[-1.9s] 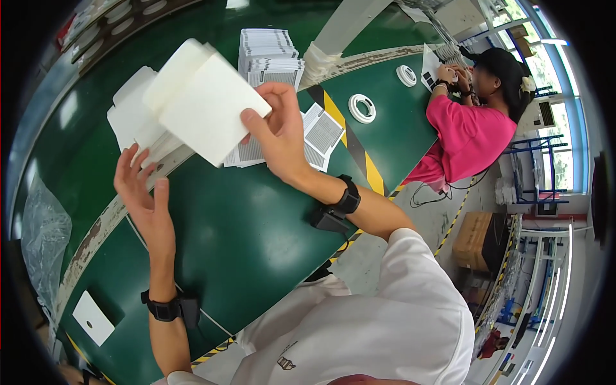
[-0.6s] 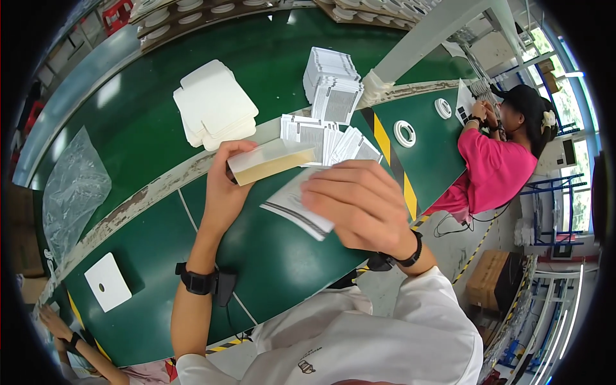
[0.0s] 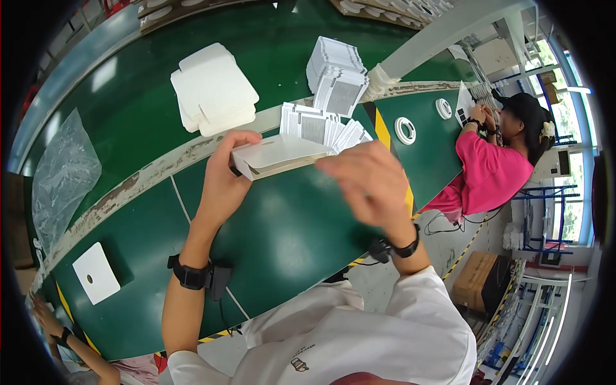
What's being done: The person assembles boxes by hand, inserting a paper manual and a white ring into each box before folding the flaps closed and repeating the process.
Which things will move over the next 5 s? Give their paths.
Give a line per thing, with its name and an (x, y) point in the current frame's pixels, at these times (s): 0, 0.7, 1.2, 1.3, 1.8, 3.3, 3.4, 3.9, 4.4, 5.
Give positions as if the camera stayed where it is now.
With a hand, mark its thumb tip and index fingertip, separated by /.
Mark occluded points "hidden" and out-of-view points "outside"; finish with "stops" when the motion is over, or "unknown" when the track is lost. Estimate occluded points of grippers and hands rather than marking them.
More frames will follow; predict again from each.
white cardboard box: (281, 157) (287, 158) (284, 156) (286, 156) (283, 155) (142, 316) (113, 326) stops
white plastic ring: (405, 131) (413, 130) (383, 140) (367, 181) (303, 164) hidden hidden hidden hidden hidden
left hand: (255, 168)/(256, 141) (264, 171)/(263, 144) (264, 169)/(260, 144) (265, 169)/(263, 144) (268, 170)/(266, 146) (138, 337)/(114, 315) (123, 344)/(96, 321) (206, 162)/(194, 132) (206, 154)/(205, 136) (188, 136)/(173, 113)
right hand: (338, 173)/(329, 160) (424, 133)/(414, 125) (394, 144)/(369, 132) (378, 173)/(368, 147) (318, 166)/(314, 151) (337, 167)/(337, 170) (332, 168)/(333, 171) (248, 121)/(246, 97) (236, 88)/(245, 72) (256, 89)/(258, 75)

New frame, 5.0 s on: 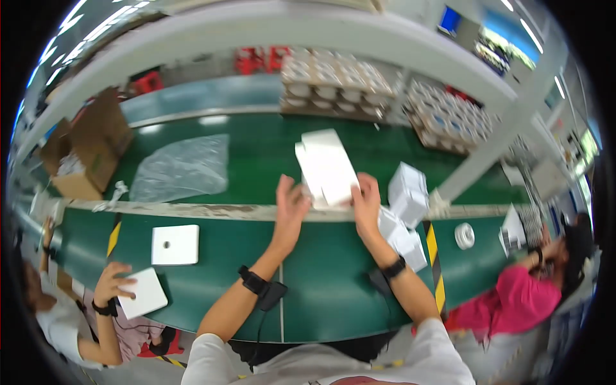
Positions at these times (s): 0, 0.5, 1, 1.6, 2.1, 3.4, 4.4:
white cardboard box: (329, 168) (328, 234) (332, 249) (337, 235) (337, 242) (355, 232) (345, 228)
left hand: (304, 198)/(295, 178) (316, 208)/(334, 215) (334, 234)/(340, 231) (327, 224)/(321, 207) (325, 226)/(323, 216) (329, 225)/(334, 220) (331, 237)/(327, 217)
right hand: (354, 186)/(358, 177) (345, 229)/(352, 215) (339, 247)/(348, 224) (349, 240)/(359, 206) (348, 236)/(351, 222) (372, 224)/(370, 234) (364, 232)/(370, 200)

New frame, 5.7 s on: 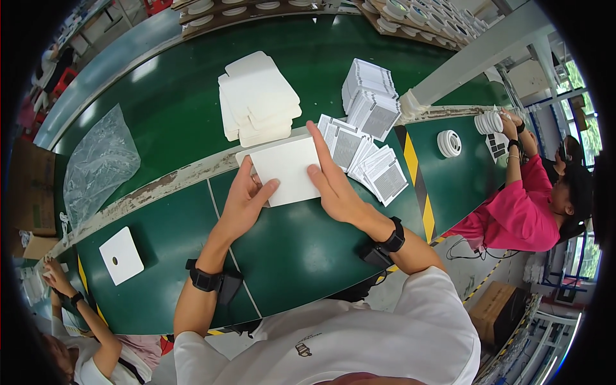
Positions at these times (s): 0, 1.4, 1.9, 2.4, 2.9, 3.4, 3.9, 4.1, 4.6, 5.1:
white cardboard box: (286, 171) (283, 159) (286, 165) (288, 165) (299, 163) (297, 171) (299, 172) (302, 171) (305, 171) (300, 172)
folded paper manual: (388, 181) (388, 181) (388, 180) (388, 178) (364, 180) (311, 184) (313, 183) (303, 185) hidden hidden
left hand: (277, 180)/(272, 154) (271, 170)/(256, 141) (276, 175)/(264, 153) (278, 177)/(266, 154) (279, 183)/(270, 160) (279, 186)/(277, 162) stops
right hand: (307, 171)/(312, 127) (386, 170)/(399, 143) (388, 177)/(402, 153) (388, 174)/(399, 156) (398, 168)/(405, 167) (350, 182)/(336, 177) (349, 185)/(331, 180) (343, 186)/(323, 180) (438, 143)/(440, 135) (456, 149)/(459, 144)

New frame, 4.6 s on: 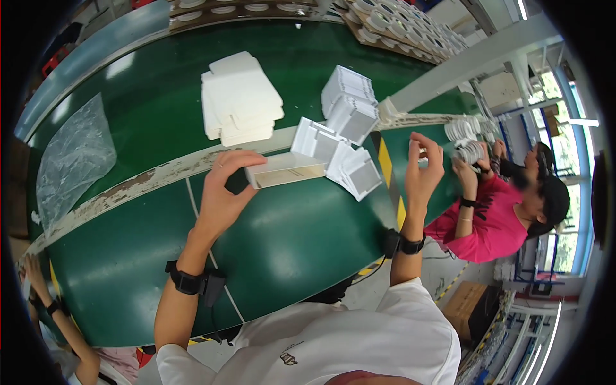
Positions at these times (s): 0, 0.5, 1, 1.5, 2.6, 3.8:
white cardboard box: (286, 171) (284, 173) (283, 177) (275, 173) (283, 189) (275, 180)
white plastic ring: (424, 153) (427, 146) (305, 208) (280, 172) hidden hidden
left hand: (253, 187)/(262, 163) (249, 186)/(258, 162) (255, 186)/(263, 163) (258, 183)/(260, 158) (256, 185)/(255, 179) (282, 206)/(244, 143)
right hand: (413, 147)/(415, 140) (427, 154)/(431, 149) (320, 222)/(330, 200) (329, 160)/(331, 158) (302, 166)/(296, 153) (295, 163)/(275, 148)

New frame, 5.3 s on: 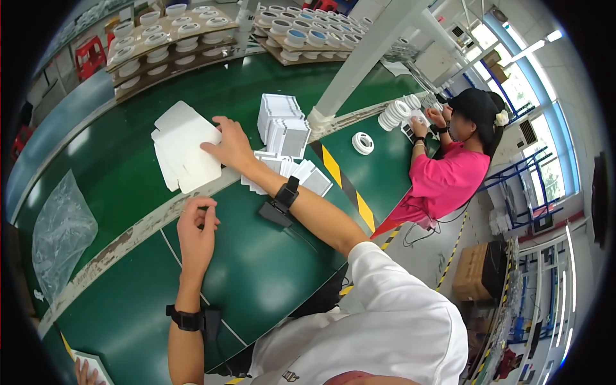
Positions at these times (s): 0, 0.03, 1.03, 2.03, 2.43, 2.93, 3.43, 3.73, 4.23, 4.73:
white cardboard box: (189, 146) (189, 144) (196, 161) (261, 230) (279, 208) (270, 213) (248, 222) (230, 215) stops
flat white box blank: hidden hidden (178, 182) (263, 233) (187, 193) (175, 195) stops
left hand: (213, 209)/(214, 205) (213, 209)/(214, 205) (201, 201)/(197, 189) (236, 216)/(245, 190) (204, 199)/(158, 185) (226, 202)/(184, 178) (246, 214)/(245, 192) (218, 208)/(218, 186) (202, 199)/(198, 188) (201, 204)/(181, 179)
right hand: (207, 145)/(215, 120) (207, 144)/(216, 120) (232, 162)/(229, 153) (262, 199)/(258, 192) (285, 178)/(276, 165) (284, 173)/(272, 169) (260, 182)/(255, 175) (244, 184)/(239, 163) (232, 209)/(232, 167) (244, 195)/(239, 181)

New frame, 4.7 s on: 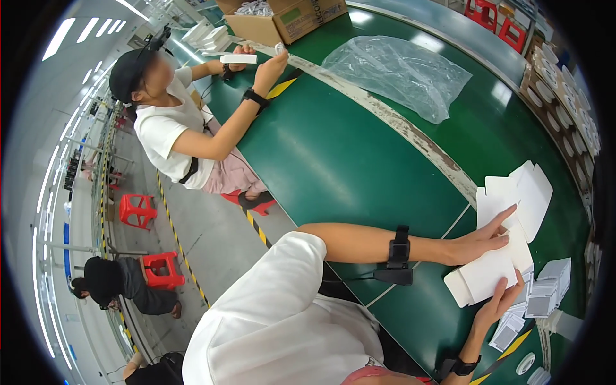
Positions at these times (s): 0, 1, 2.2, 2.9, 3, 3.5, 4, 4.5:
white cardboard box: (489, 269) (470, 278) (469, 287) (465, 284) (469, 293) (465, 284) stops
left hand: (506, 246)/(514, 214) (492, 254)/(486, 258) (496, 263)/(501, 254) (492, 270)/(501, 256) (493, 277)/(504, 261) (480, 279)/(499, 256) (483, 270)/(494, 249) (485, 261)/(490, 245)
right hand: (505, 279)/(512, 267) (504, 277)/(504, 263) (491, 285)/(496, 257) (495, 278)/(495, 258) (496, 284)/(496, 264) (487, 277)/(488, 253) (485, 278)/(486, 253) (477, 280)/(489, 251)

